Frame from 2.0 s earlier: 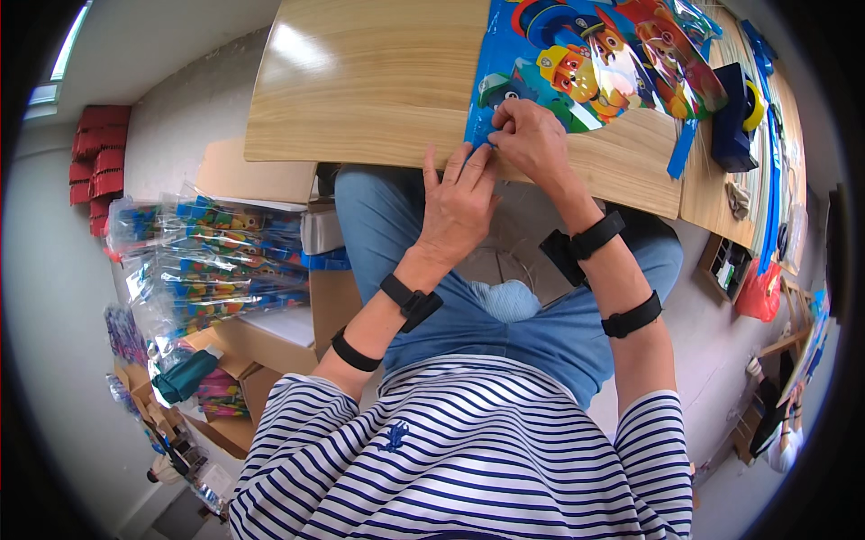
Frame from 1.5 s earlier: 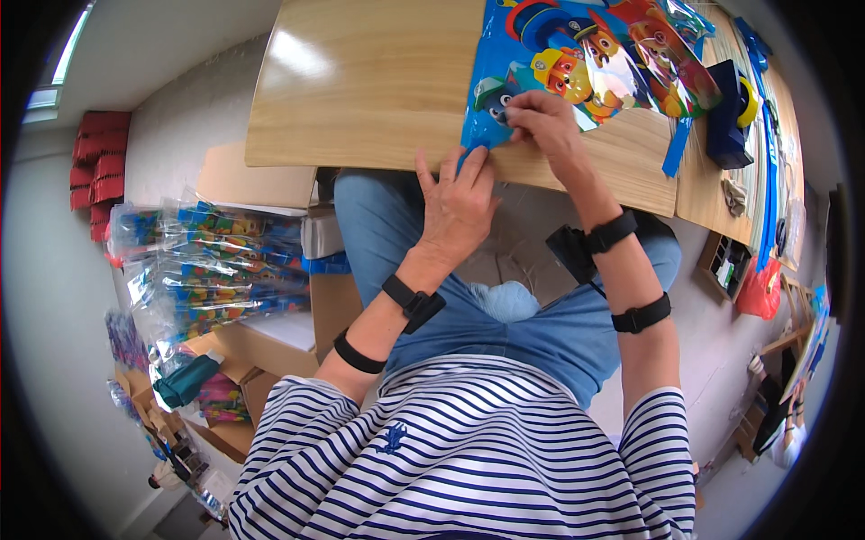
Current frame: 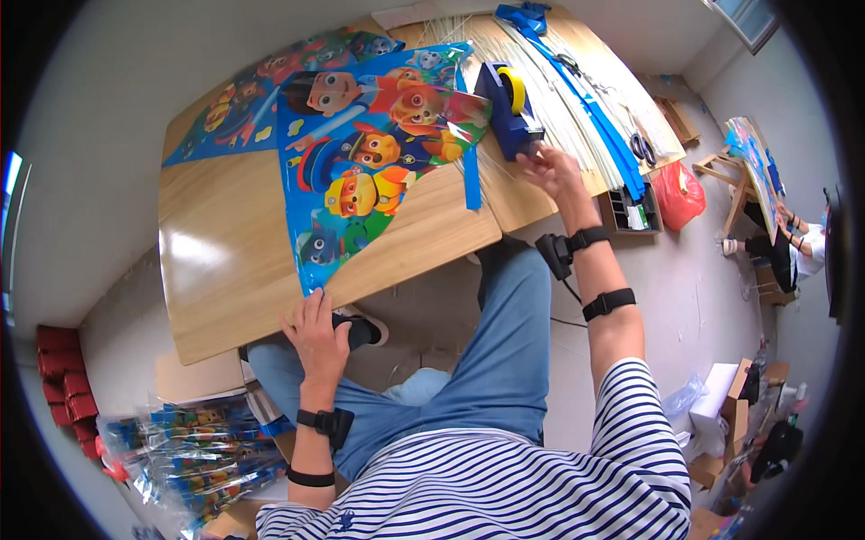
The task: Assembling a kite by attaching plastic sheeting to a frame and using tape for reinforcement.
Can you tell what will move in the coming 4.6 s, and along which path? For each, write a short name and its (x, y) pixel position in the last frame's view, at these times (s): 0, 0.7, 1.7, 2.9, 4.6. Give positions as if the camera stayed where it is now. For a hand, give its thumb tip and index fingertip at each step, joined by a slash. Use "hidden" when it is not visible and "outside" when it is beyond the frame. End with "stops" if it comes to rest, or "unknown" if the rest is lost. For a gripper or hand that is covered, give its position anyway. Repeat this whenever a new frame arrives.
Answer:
left hand: (346, 328)/(327, 299) (345, 328)/(326, 298) (360, 322)/(336, 298) (365, 324)/(339, 295) (359, 330)/(338, 305)
right hand: (540, 145)/(536, 147) (535, 143)/(535, 145) (324, 265)/(324, 263) (330, 265)/(331, 260) (323, 275)/(331, 265)

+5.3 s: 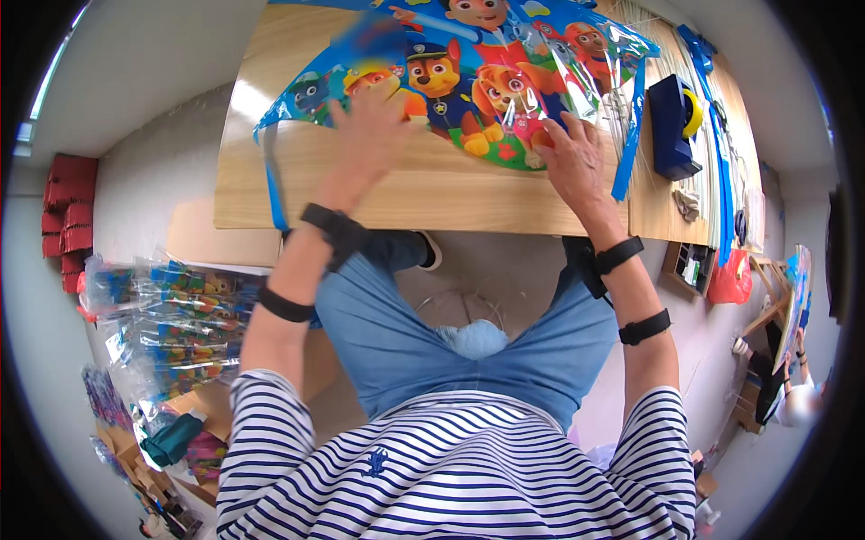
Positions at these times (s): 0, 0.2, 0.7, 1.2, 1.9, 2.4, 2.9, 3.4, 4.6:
blue cartoon-printed kite with side streamers: (480, 70) (478, 70) (448, 78) (457, 75) (450, 77) stops
long blue plastic ribbon: hidden hidden hidden hidden hidden hidden (710, 195) (721, 186) (610, 318)
left hand: (419, 128)/(402, 95) (442, 145)/(423, 108) (432, 170)/(414, 129) (421, 213)/(421, 163) (468, 263)/(475, 231) (568, 236)/(590, 220) (594, 251)/(607, 247) (671, 254)/(664, 244) (365, 311)/(378, 293)
right hand: (544, 148)/(550, 119) (545, 166)/(548, 139) (498, 191)/(512, 155) (510, 195)/(527, 166) (703, 246)/(703, 254) (644, 207)/(642, 212) (701, 252)/(699, 257) (703, 239)/(701, 243) (521, 396)/(515, 358)

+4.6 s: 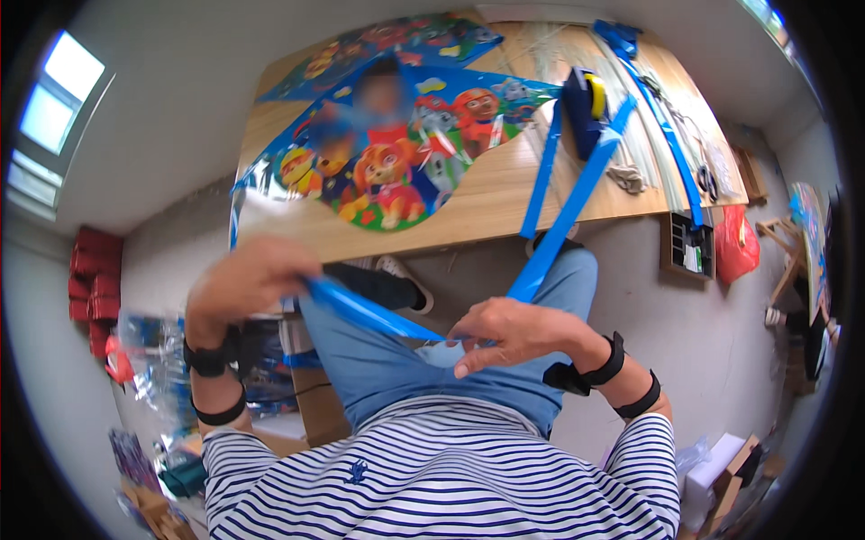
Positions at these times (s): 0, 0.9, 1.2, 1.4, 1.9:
long blue plastic ribbon: (524, 286) (440, 265) (457, 265) (472, 268) (472, 262)
left hand: (303, 290)/(310, 276) (328, 272)/(331, 260) (341, 215)/(339, 203) (392, 266)/(393, 246) unknown
right hand: (458, 375)/(462, 350) (345, 284)/(349, 277) (389, 270)/(389, 278) (402, 276)/(401, 280) (400, 280)/(396, 275)

